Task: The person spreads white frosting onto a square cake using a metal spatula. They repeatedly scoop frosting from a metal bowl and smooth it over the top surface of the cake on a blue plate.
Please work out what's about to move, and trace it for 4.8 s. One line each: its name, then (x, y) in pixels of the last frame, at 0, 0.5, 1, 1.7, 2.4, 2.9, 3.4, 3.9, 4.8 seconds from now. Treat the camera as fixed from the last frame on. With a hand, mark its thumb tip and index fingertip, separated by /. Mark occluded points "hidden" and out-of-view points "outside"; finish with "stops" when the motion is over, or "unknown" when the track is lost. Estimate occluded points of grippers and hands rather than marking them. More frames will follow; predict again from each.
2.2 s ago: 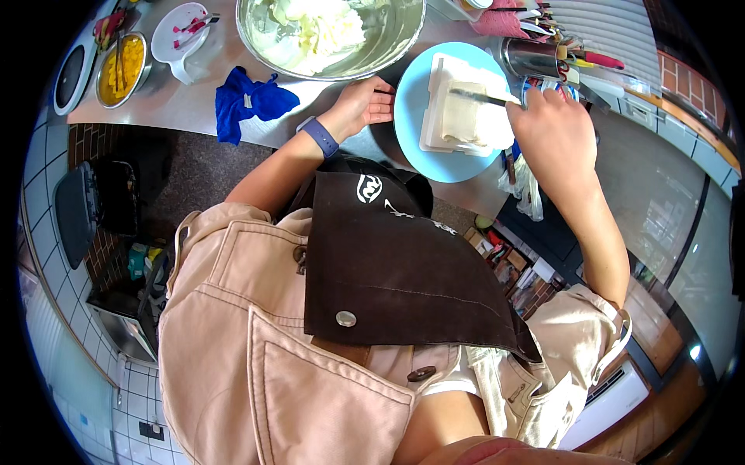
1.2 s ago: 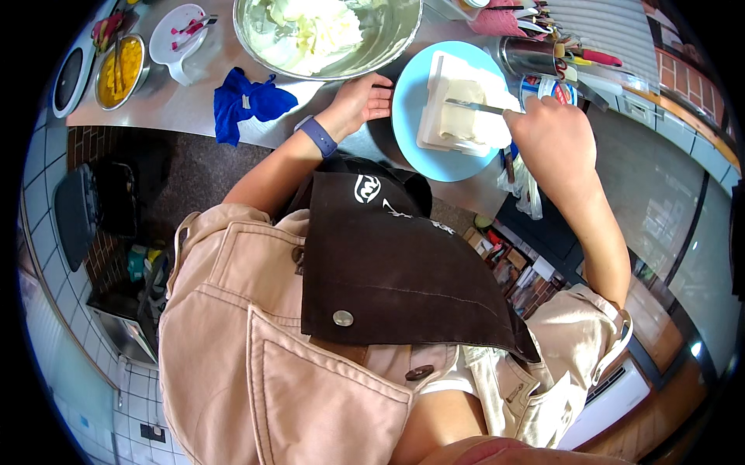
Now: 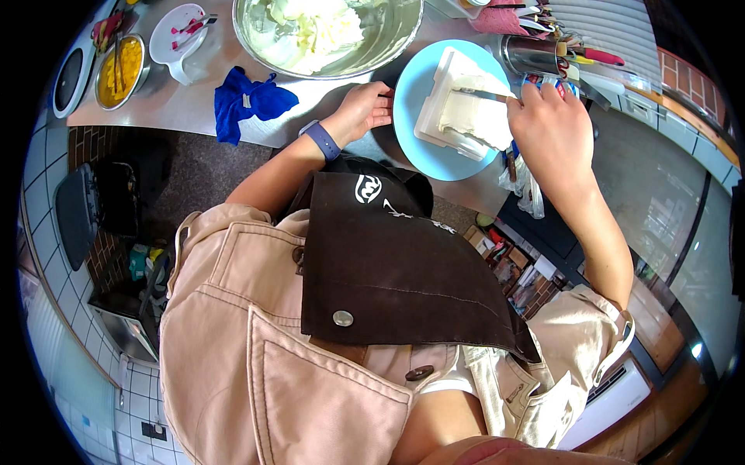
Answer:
metal icing spatula: (499, 98) (502, 102) (534, 122) (508, 99) (505, 108) (508, 103) (518, 106) (508, 145) (522, 109)
right hand: (532, 118)/(531, 118) (535, 121)/(533, 120) (587, 154)/(564, 132) (552, 122)/(531, 105) (544, 126)/(536, 123) (541, 120)/(537, 120) (554, 124)/(552, 124) (551, 166)/(534, 152) (555, 131)/(551, 126)

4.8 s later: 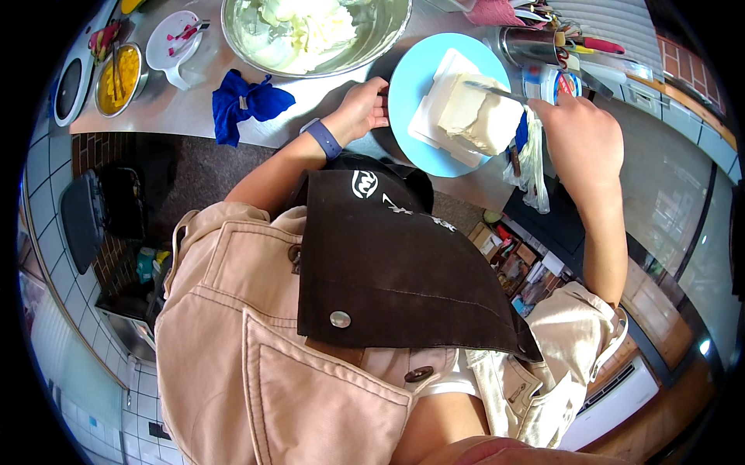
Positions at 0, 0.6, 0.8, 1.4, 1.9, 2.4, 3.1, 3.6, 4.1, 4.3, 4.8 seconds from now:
metal icing spatula: (519, 99) (493, 106) (488, 127) (494, 137) (529, 133) (525, 135) outside outside (552, 146) (522, 146) (487, 145)
square white frosted cake on its board: (475, 112) (471, 113) (467, 113) (467, 110) (460, 107) (446, 95) (441, 102) (442, 107) (454, 97) (449, 97) (446, 94)
left hand: (385, 82)/(394, 92) (383, 62)/(396, 71) (377, 75)/(388, 88) (378, 70)/(390, 84) (367, 65)/(379, 77) (361, 66)/(374, 80) (380, 96)/(390, 110) (385, 93)/(392, 104) (377, 88)/(379, 94) (375, 83)/(376, 89) (377, 76)/(378, 85)
right hand: (554, 120)/(550, 116) (532, 125)/(529, 125) (526, 141)/(522, 143) (537, 144)/(525, 139) (541, 170)/(540, 160) (522, 166)/(524, 157) outside outside/(385, 0) (549, 180)/(557, 164) (517, 179)/(525, 163) (490, 181)/(497, 164)

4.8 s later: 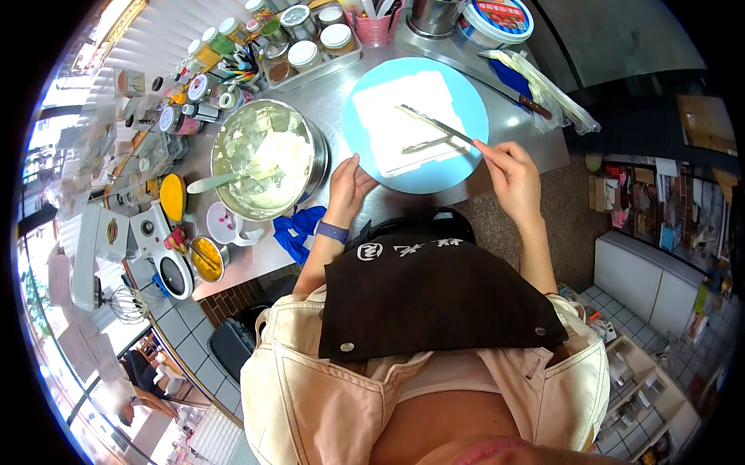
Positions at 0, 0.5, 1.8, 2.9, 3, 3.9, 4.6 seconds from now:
metal icing spatula: (456, 134) (374, 102) (476, 82) (453, 131) (478, 117) (490, 136) (471, 110)
left hand: (355, 153)/(365, 156) (368, 155)/(381, 158) (346, 147)/(367, 149) (333, 152)/(349, 155) (336, 154)/(352, 157) (344, 165)/(365, 161) (363, 170)/(372, 159)
right hand: (490, 157)/(477, 140) (423, 112)/(409, 104) (506, 94)/(494, 80) (485, 152)/(471, 137) (501, 148)/(492, 129) (509, 169)/(505, 151) (493, 140)/(485, 123)

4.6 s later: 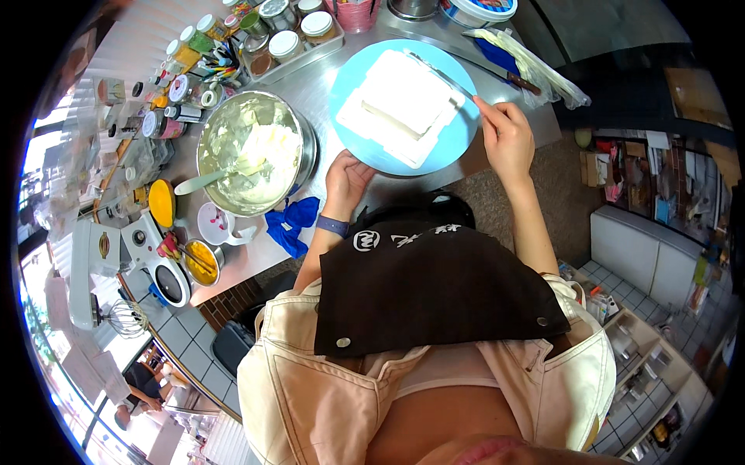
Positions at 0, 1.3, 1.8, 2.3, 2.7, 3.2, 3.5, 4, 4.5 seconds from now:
metal icing spatula: (461, 88) (450, 110) (433, 112) (394, 77) (375, 73) (392, 110) (394, 116) (398, 113) (385, 110)
square white frosted cake on its board: (403, 99) (402, 101) (405, 100) (420, 100) stops
left hand: (353, 157)/(362, 145) (352, 158)/(359, 144) (363, 163)/(369, 151) (376, 162)/(383, 140) (382, 162)/(388, 140) (380, 160)/(386, 138) (375, 157)/(379, 141) stops
right hand: (485, 116)/(476, 100) (475, 126)/(455, 107) (473, 129)/(452, 115) (438, 64)/(429, 62) (410, 57)/(409, 59) (426, 90)/(426, 94) (431, 107)/(430, 106) (437, 108)/(435, 106) (419, 100)/(414, 99)

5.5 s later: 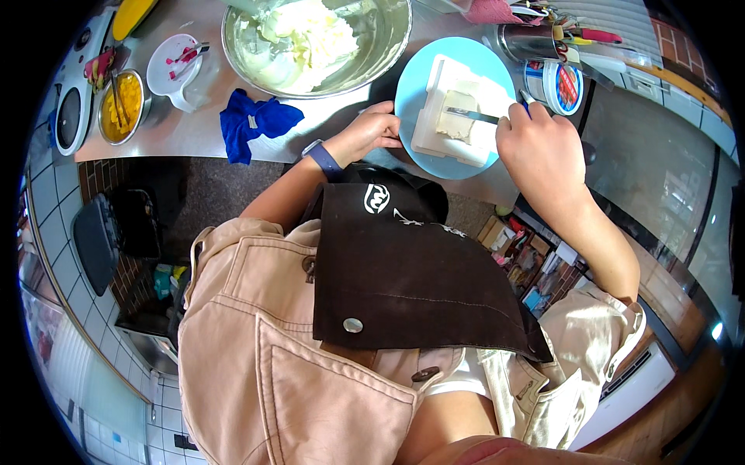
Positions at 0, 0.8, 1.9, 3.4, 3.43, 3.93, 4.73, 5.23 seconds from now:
metal icing spatula: (491, 119) (498, 93) (473, 97) (483, 131) (484, 127) (495, 102) (464, 84) (498, 92)
right hand: (522, 137)/(521, 134) (531, 111)/(528, 109) (535, 143)/(513, 104) (512, 160)/(513, 153) (513, 158)/(514, 151) (527, 122)/(525, 122) (528, 124)/(506, 94) (533, 112)/(530, 114)

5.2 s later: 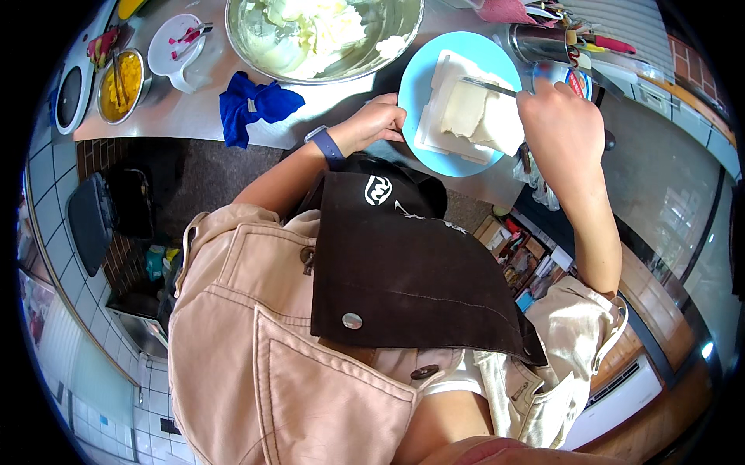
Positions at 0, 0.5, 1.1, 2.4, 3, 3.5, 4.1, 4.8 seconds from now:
metal icing spatula: (508, 92) (505, 92) (514, 88) (498, 110) (509, 91) (484, 136) (494, 100) (496, 103)
left hand: (406, 119)/(416, 112) (405, 118)/(417, 110) (405, 116)/(415, 109) (403, 111)/(414, 103) (406, 118)/(417, 111) (401, 100)/(413, 93) (394, 86)/(408, 86) (394, 89)/(402, 88)
right hand: (541, 116)/(538, 117) (537, 117)/(535, 118) (547, 110)/(544, 111) (529, 134)/(530, 132) (544, 113)/(540, 113) (520, 157)/(521, 151) (530, 124)/(527, 119) (534, 117)/(531, 115)

